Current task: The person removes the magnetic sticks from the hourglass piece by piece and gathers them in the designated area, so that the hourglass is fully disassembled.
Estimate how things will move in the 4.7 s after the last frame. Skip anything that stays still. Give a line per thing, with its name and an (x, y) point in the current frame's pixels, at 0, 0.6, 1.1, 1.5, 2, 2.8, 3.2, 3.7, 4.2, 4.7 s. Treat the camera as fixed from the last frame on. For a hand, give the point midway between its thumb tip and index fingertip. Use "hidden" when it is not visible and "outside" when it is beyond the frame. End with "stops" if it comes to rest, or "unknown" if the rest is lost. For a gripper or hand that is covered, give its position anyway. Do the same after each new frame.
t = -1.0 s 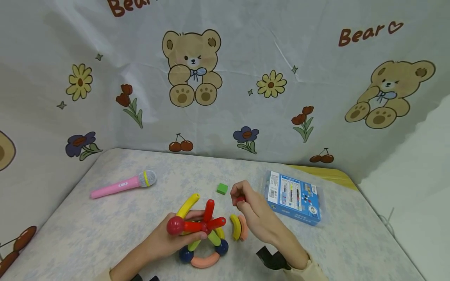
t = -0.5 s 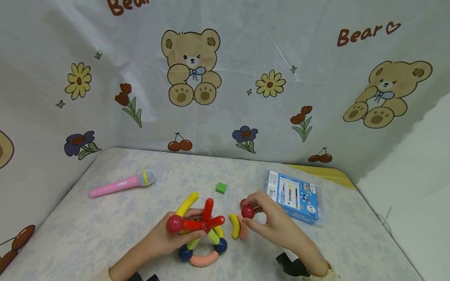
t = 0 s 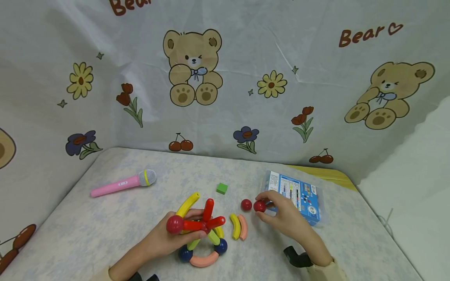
yellow curved magnetic stick: (187, 205) (187, 204) (187, 205) (187, 205) (188, 205) (192, 209) (200, 204) (214, 202) (217, 202) (218, 200)
red magnetic ball: (175, 225) (175, 224) (175, 225) (175, 225) (175, 226) (172, 227) (180, 218) (194, 211) (197, 211) (197, 211)
red straight magnetic stick: (193, 226) (193, 225) (193, 226) (193, 226) (193, 226) (190, 227) (194, 224) (200, 222) stops
right hand: (259, 209) (259, 209) (259, 210) (260, 202) (227, 194) (200, 210) (210, 206) (223, 204) (225, 204) (228, 201)

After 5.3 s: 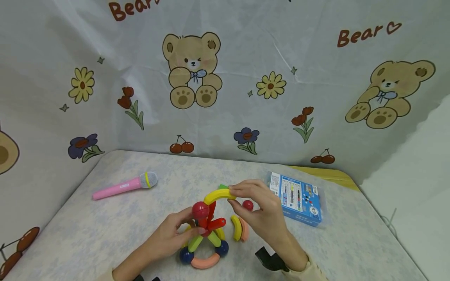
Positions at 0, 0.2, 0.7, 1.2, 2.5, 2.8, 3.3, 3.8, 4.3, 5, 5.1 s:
yellow curved magnetic stick: (219, 194) (220, 194) (226, 191) (237, 199) (254, 223) (251, 228) (250, 230) (251, 231) hidden hidden hidden
right hand: (233, 199) (233, 198) (238, 192) (248, 202) (259, 236) (255, 238) (253, 239) (252, 227) (216, 225) (200, 226) (200, 226)

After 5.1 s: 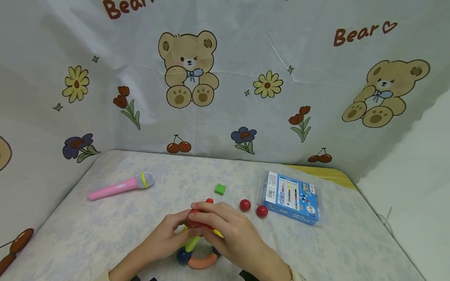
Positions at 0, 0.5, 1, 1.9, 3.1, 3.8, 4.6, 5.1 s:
red magnetic ball: (195, 217) (196, 228) (200, 227) (244, 204) (268, 211) stops
red straight magnetic stick: hidden hidden hidden (217, 226) (219, 226) (219, 226) (218, 238) (219, 246)
right hand: (196, 226) (195, 227) (197, 230) (242, 208) (271, 214) (269, 214) (217, 243) (218, 250)

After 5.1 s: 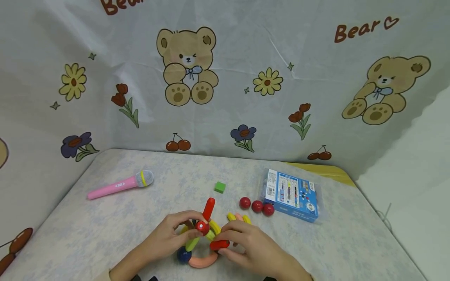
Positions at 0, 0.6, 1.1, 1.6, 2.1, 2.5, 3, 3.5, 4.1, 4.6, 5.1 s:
red straight magnetic stick: (219, 245) (232, 261) stops
red straight magnetic stick: (209, 208) (206, 210) (207, 208) (207, 209) (211, 216) (214, 226) (212, 238) (225, 231) (237, 260) (236, 264) (236, 264)
right hand: (218, 249) (234, 253) (233, 256) (219, 216) (219, 214) (219, 228) (215, 238) (228, 236) (241, 255) (237, 249) (210, 236)

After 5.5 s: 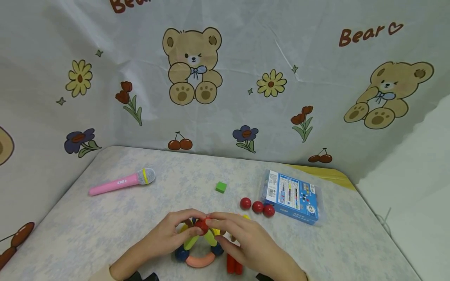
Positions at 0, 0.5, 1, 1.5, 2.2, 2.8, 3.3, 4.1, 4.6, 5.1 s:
red straight magnetic stick: (202, 224) (211, 228) (215, 233) (228, 241) (249, 268) (248, 264) (243, 262) stops
red magnetic ball: (201, 229) (199, 227) (201, 226) (199, 224) (197, 221) (197, 221) (197, 221) (197, 218) (199, 220) (200, 220)
magnetic hourglass base with green sticks and blue balls: (199, 246) (199, 245) (199, 245) (198, 243) (197, 239) stops
right hand: (214, 234) (216, 236) (215, 237) (233, 238) (248, 258) (250, 265) (247, 266) (241, 249) (202, 224) (200, 223)

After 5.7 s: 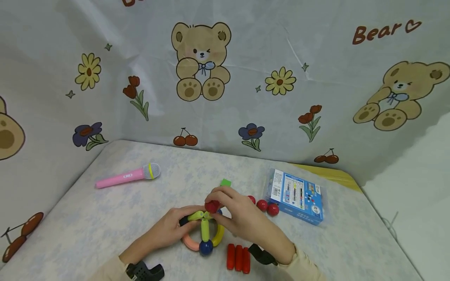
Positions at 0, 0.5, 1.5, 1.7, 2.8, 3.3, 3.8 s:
red magnetic ball: (212, 205) (238, 206) (281, 209) (284, 211) (284, 213) (284, 213) hidden
right hand: (211, 213) (237, 211) (281, 211) (285, 213) (287, 217) (285, 216) (260, 220)

